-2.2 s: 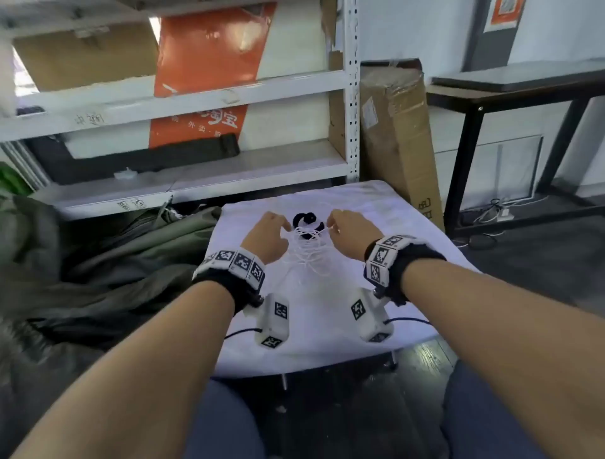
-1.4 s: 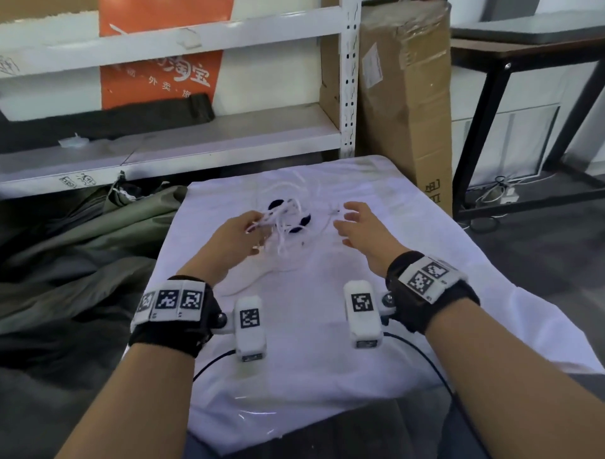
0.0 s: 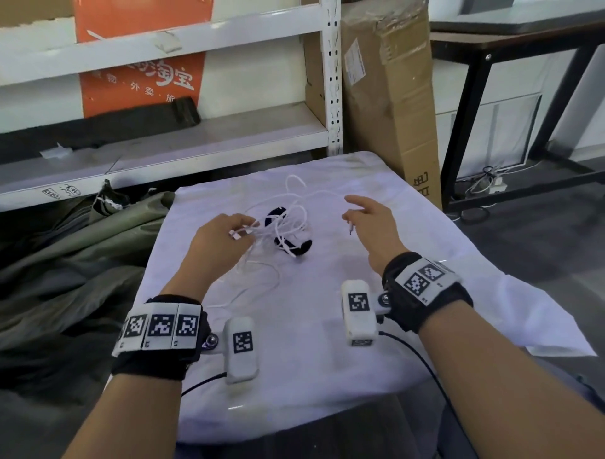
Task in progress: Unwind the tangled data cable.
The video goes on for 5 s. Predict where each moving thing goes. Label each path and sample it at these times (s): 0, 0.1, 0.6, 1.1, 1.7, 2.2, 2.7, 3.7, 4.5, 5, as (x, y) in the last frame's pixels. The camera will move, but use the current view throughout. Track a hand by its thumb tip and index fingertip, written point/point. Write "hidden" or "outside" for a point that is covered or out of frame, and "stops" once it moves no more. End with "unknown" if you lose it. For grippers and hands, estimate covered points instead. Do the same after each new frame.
white data cable: (280, 232) (283, 231) (279, 248) (275, 256) (267, 259) (288, 239) (273, 254) (243, 250) (226, 264) (235, 268)
black velcro strap roll: (287, 234) (287, 234) (287, 234) (287, 234) (287, 234) (287, 234) (287, 234) (287, 234) (267, 221) (289, 173)
left hand: (255, 232)/(257, 221) (261, 234)/(260, 227) (280, 223)/(285, 216) (275, 219)/(289, 218) (254, 216)/(265, 213) (285, 256)/(271, 244) (203, 200)/(222, 204) (212, 242)/(217, 235) (202, 237)/(207, 235) (212, 238)/(217, 238)
right hand: (352, 213)/(341, 200) (353, 214)/(340, 203) (347, 211)/(321, 208) (318, 214)/(301, 215) (273, 228)/(281, 216) (305, 215)/(301, 218) (348, 214)/(336, 208) (303, 202)/(301, 208) (265, 242)/(261, 238) (316, 171)/(319, 142)

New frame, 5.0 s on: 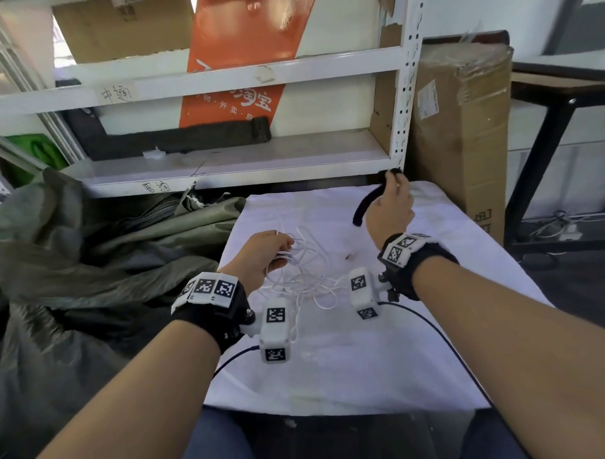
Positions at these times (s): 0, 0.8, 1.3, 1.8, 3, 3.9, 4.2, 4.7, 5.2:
white data cable: (302, 272) (320, 269) (329, 274) (335, 284) (314, 227) (316, 240) (312, 242) (305, 236) (307, 242)
black velcro strap roll: (371, 197) hidden hidden (429, 240) stops
left hand: (287, 243)/(293, 243) (310, 204)/(324, 212) (311, 242)/(309, 228) (321, 253)/(320, 255) (332, 229)/(328, 234) (313, 251)/(315, 256) (293, 263)/(303, 260) (314, 251)/(314, 259) (298, 240)/(287, 257)
right hand: (385, 196)/(390, 171) (349, 211)/(341, 187) (391, 144)/(376, 155) (425, 160)/(408, 169) (409, 218)/(394, 220) (400, 262)/(384, 258) (387, 260)/(377, 254) (375, 271)/(358, 276) (373, 252)/(354, 250)

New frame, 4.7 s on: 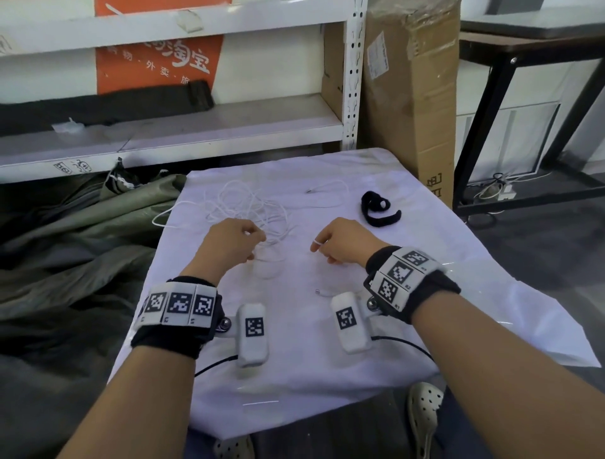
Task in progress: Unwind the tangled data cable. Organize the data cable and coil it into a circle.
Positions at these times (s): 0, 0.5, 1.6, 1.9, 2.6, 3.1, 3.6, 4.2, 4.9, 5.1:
white data cable: (251, 214) (253, 220) (269, 214) (271, 214) (274, 216) (265, 200) (283, 214) (286, 217) (282, 222) (269, 230)
left hand: (261, 231)/(263, 239) (242, 219)/(233, 239) (265, 202)/(270, 219) (246, 240)/(246, 242) (280, 220)/(277, 232) (247, 165)/(263, 160) (278, 203)/(286, 184) (279, 209)/(277, 149) (282, 219)/(280, 228) (265, 210)/(264, 214)
right hand: (330, 246)/(312, 253) (326, 226)/(306, 226) (292, 185)/(282, 201) (371, 151)/(351, 166) (368, 145)/(340, 159) (263, 222)/(254, 215) (307, 173)/(300, 177) (303, 191)/(294, 206) (412, 175)/(412, 171) (438, 195)/(436, 193)

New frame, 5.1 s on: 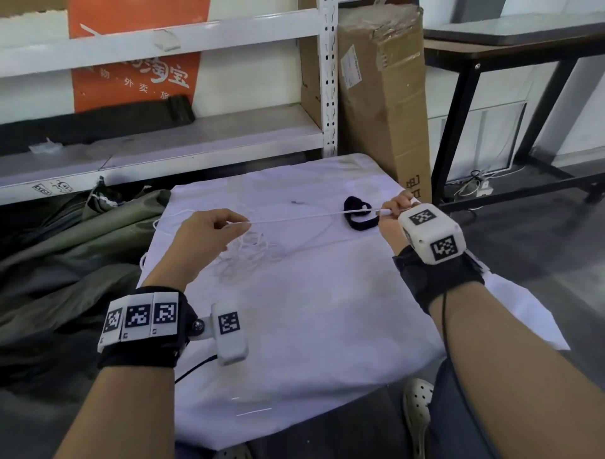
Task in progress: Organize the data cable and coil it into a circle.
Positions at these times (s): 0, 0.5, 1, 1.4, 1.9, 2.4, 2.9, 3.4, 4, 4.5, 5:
white data cable: (253, 241) (278, 253) (284, 253) (290, 251) (289, 249) (284, 255) (260, 246) (263, 251) (272, 254) (285, 244) (282, 248)
left hand: (249, 222)/(249, 225) (280, 247)/(286, 245) (304, 264)/(310, 263) (308, 250)/(298, 246) (291, 247)/(304, 227) (279, 223)/(286, 236) (258, 217)/(260, 227) (220, 240)/(236, 247) (216, 230)/(245, 231) (296, 209)/(301, 212) (286, 242)/(279, 260)
right hand: (411, 198)/(410, 196) (350, 187)/(344, 181) (334, 218)/(319, 215) (297, 247)/(293, 259) (297, 223)/(296, 258) (316, 219)/(306, 234) (335, 189)/(336, 199) (393, 189)/(391, 187) (374, 183)/(368, 186) (310, 201)/(311, 215) (395, 177)/(408, 178)

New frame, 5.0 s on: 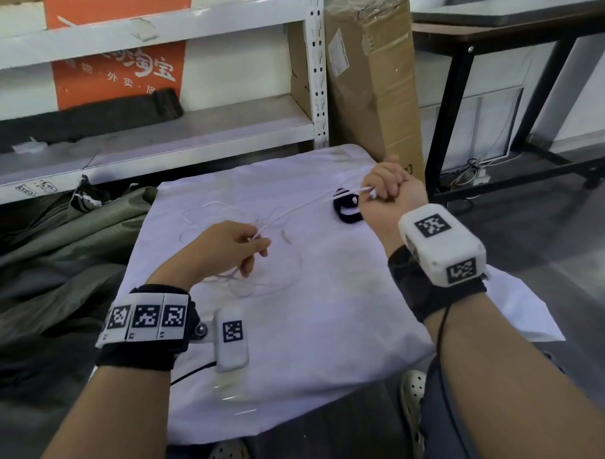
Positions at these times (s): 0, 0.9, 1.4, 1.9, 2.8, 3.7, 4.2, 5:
white data cable: (265, 244) (261, 248) (271, 259) (248, 260) (228, 216) (257, 251) (263, 239) (263, 230)
left hand: (270, 238)/(263, 256) (282, 285)/(288, 284) (288, 250)/(298, 247) (242, 220)/(243, 218) (153, 194)/(162, 191) (254, 207)/(263, 207) (247, 266)/(248, 249) (202, 227)/(217, 222)
right hand: (381, 166)/(393, 166) (325, 189)/(312, 191) (287, 227)/(277, 234) (283, 230)/(287, 250) (380, 184)/(368, 188) (296, 193)/(298, 213) (372, 149)/(369, 162) (380, 163)/(369, 174)

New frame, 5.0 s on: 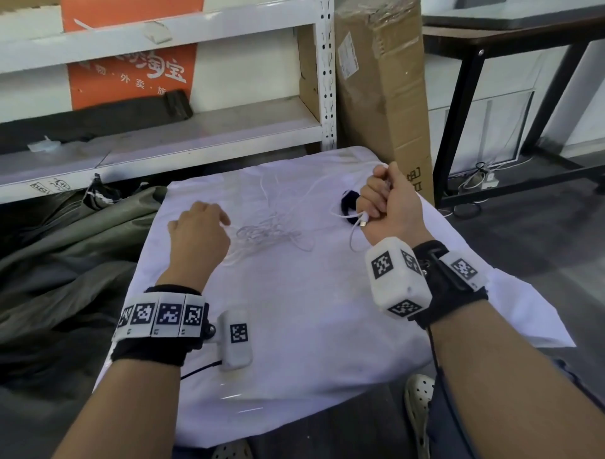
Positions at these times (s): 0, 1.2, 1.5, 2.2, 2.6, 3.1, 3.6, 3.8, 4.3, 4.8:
white data cable: (272, 230) (256, 206) (255, 251) (257, 205) (275, 245) (280, 225) (273, 229) (274, 231) (276, 232) (289, 239)
left hand: (212, 226)/(226, 221) (200, 179)/(211, 178) (202, 209)/(216, 206) (237, 186)/(242, 188) (253, 241)/(245, 252) (243, 212)/(249, 210) (238, 202)/(250, 199) (241, 184)/(249, 197) (264, 190)/(261, 190) (294, 233)/(303, 224)
right hand: (389, 165)/(378, 176) (401, 175)/(383, 182) (394, 173)/(375, 183) (374, 166)/(360, 180) (370, 165)/(355, 180) (354, 165)/(344, 184) (311, 204)/(311, 230) (333, 189)/(325, 214) (291, 233)/(295, 264) (291, 231)/(290, 253)

